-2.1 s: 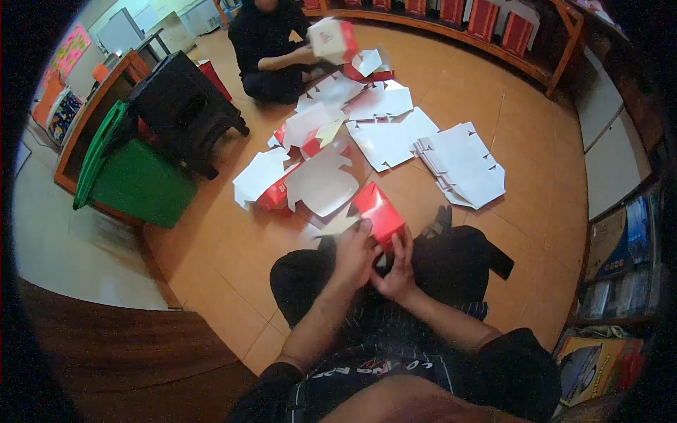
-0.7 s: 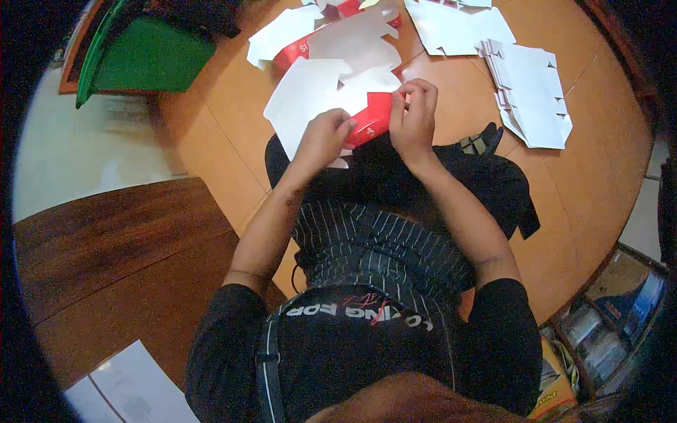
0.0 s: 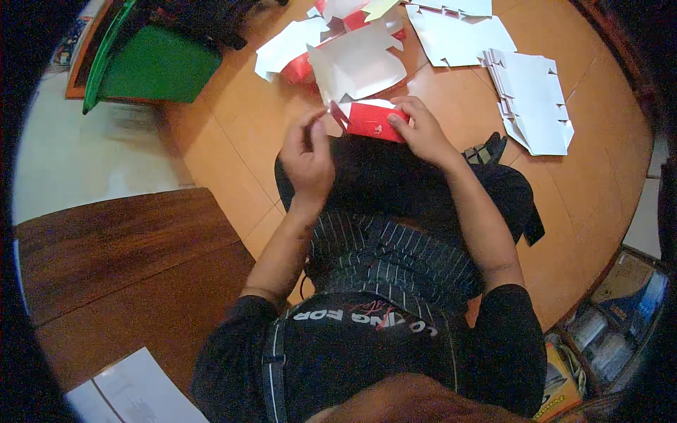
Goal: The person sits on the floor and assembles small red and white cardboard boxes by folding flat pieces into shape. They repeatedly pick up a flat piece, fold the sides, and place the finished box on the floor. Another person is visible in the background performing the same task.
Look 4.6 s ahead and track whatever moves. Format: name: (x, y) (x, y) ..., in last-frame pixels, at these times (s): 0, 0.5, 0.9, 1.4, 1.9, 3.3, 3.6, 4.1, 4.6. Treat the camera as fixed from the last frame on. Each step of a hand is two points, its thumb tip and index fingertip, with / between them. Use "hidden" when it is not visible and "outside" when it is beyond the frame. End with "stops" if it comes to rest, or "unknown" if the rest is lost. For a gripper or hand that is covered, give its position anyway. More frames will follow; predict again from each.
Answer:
red and white cardboard box: (368, 118) (365, 123) (371, 118) (367, 103) (368, 140) (434, 22) stops
red and white cardboard box: (532, 103) (532, 103) (532, 103) (532, 103) (532, 103) (533, 100) (528, 102) (447, 75) (405, 130)
left hand: (325, 122)/(322, 106) (348, 117)/(340, 114) (361, 128)/(359, 126) (322, 113)/(321, 104) (318, 123)/(334, 112) (345, 102)/(355, 103) (342, 106)/(349, 107) (396, 127)/(399, 93) (394, 145)/(391, 152)
right hand: (390, 120)/(393, 115) (386, 129)/(389, 123) (388, 132)/(392, 128) (390, 111)/(428, 75) (423, 102)/(396, 89) (506, 110)/(513, 95) (515, 114)/(517, 110) (486, 119)/(480, 115) (442, 126)/(448, 118)

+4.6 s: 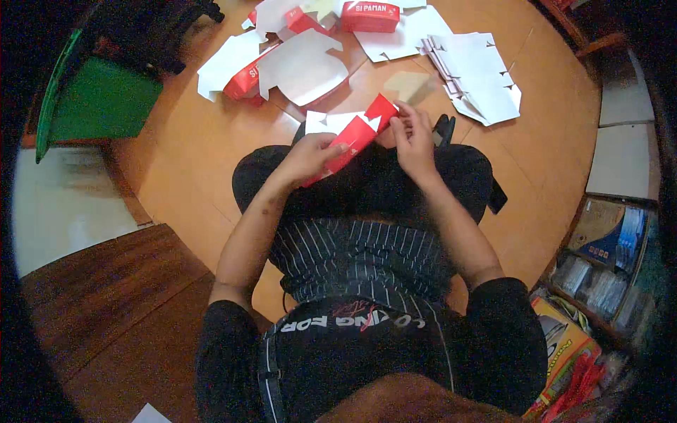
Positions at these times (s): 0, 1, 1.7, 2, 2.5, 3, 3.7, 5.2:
red and white cardboard box: (354, 129) (355, 139) (361, 130) (355, 134) (352, 119) (309, 114) (256, 138) (292, 120)
left hand: (347, 146)/(345, 153) (362, 155)/(361, 153) (348, 135)/(341, 129) (358, 149)/(351, 139) (372, 161)/(368, 155) (374, 141)/(359, 80) (273, 157)/(270, 164) (252, 118)/(254, 117)
right hand: (392, 119)/(396, 110) (378, 153)/(380, 146) (379, 130)/(387, 129) (376, 137)/(383, 135) (388, 131)/(387, 119) (369, 118)/(377, 75) (324, 110)/(318, 106) (324, 112)/(329, 113)

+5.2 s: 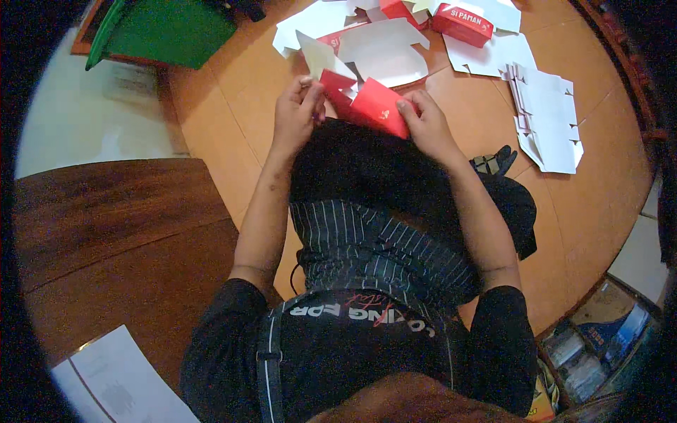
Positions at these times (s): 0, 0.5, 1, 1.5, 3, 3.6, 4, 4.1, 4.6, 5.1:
red and white cardboard box: (362, 100) (357, 111) (367, 112) (360, 94) (337, 8) stops
left hand: (324, 86)/(326, 86) (342, 105)/(334, 106) (358, 122)/(352, 112) (314, 106)/(308, 96) (290, 99)/(310, 86) (333, 99)/(337, 90) (345, 115)/(345, 104) (345, 117)/(345, 106) (351, 117)/(350, 111) (356, 118)/(355, 111)
right hand: (397, 104)/(401, 106) (383, 120)/(391, 120) (384, 123)/(388, 122) (405, 94)/(426, 71) (325, 88)/(327, 76) (540, 243)/(537, 250) (536, 203)/(538, 207) (541, 163)/(547, 158) (527, 148)/(530, 137) (524, 146)/(533, 145)

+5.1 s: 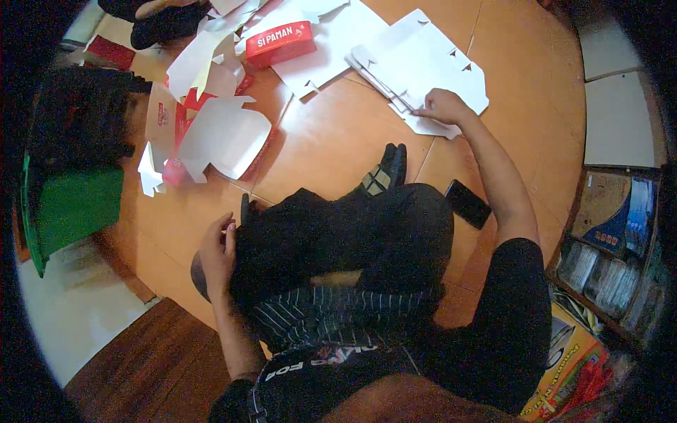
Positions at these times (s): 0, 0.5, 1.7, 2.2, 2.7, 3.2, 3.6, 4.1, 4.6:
red and white cardboard box: (425, 70) (426, 83) (240, 240) (257, 229) (258, 216) (236, 221) (245, 217) (241, 229) (199, 230)
left hand: (231, 225)/(229, 217) (234, 224)/(231, 216) (216, 259)/(212, 254) (260, 245)/(254, 242) (265, 238)/(258, 232) (237, 234)/(241, 233) (239, 237)/(242, 240) (249, 240)/(250, 244) (194, 245)/(206, 235)
right hand: (417, 118)/(428, 107) (364, 93)/(362, 72) (264, 231)/(279, 224) (285, 233)/(290, 227) (284, 229)/(280, 221) (271, 187)/(266, 168) (261, 177)/(260, 159) (254, 213)/(254, 204) (252, 259)/(229, 221)

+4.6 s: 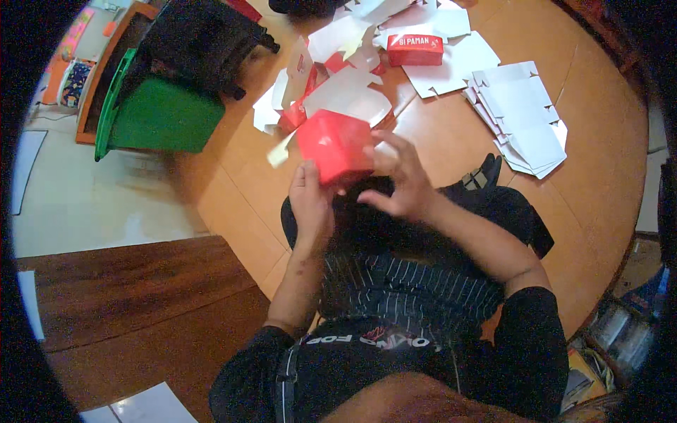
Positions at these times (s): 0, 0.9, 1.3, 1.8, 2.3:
red and white cardboard box: (332, 146) (331, 168) (340, 169) (336, 167) (358, 152)
left hand: (316, 159)/(330, 158) (348, 183)/(346, 188) (360, 179)/(360, 183) (354, 176)/(357, 168) (337, 152)/(335, 138)
right hand: (365, 193)/(370, 144) (380, 160)/(375, 160) (376, 165)/(378, 158) (375, 176)/(373, 165) (381, 155)/(386, 156)

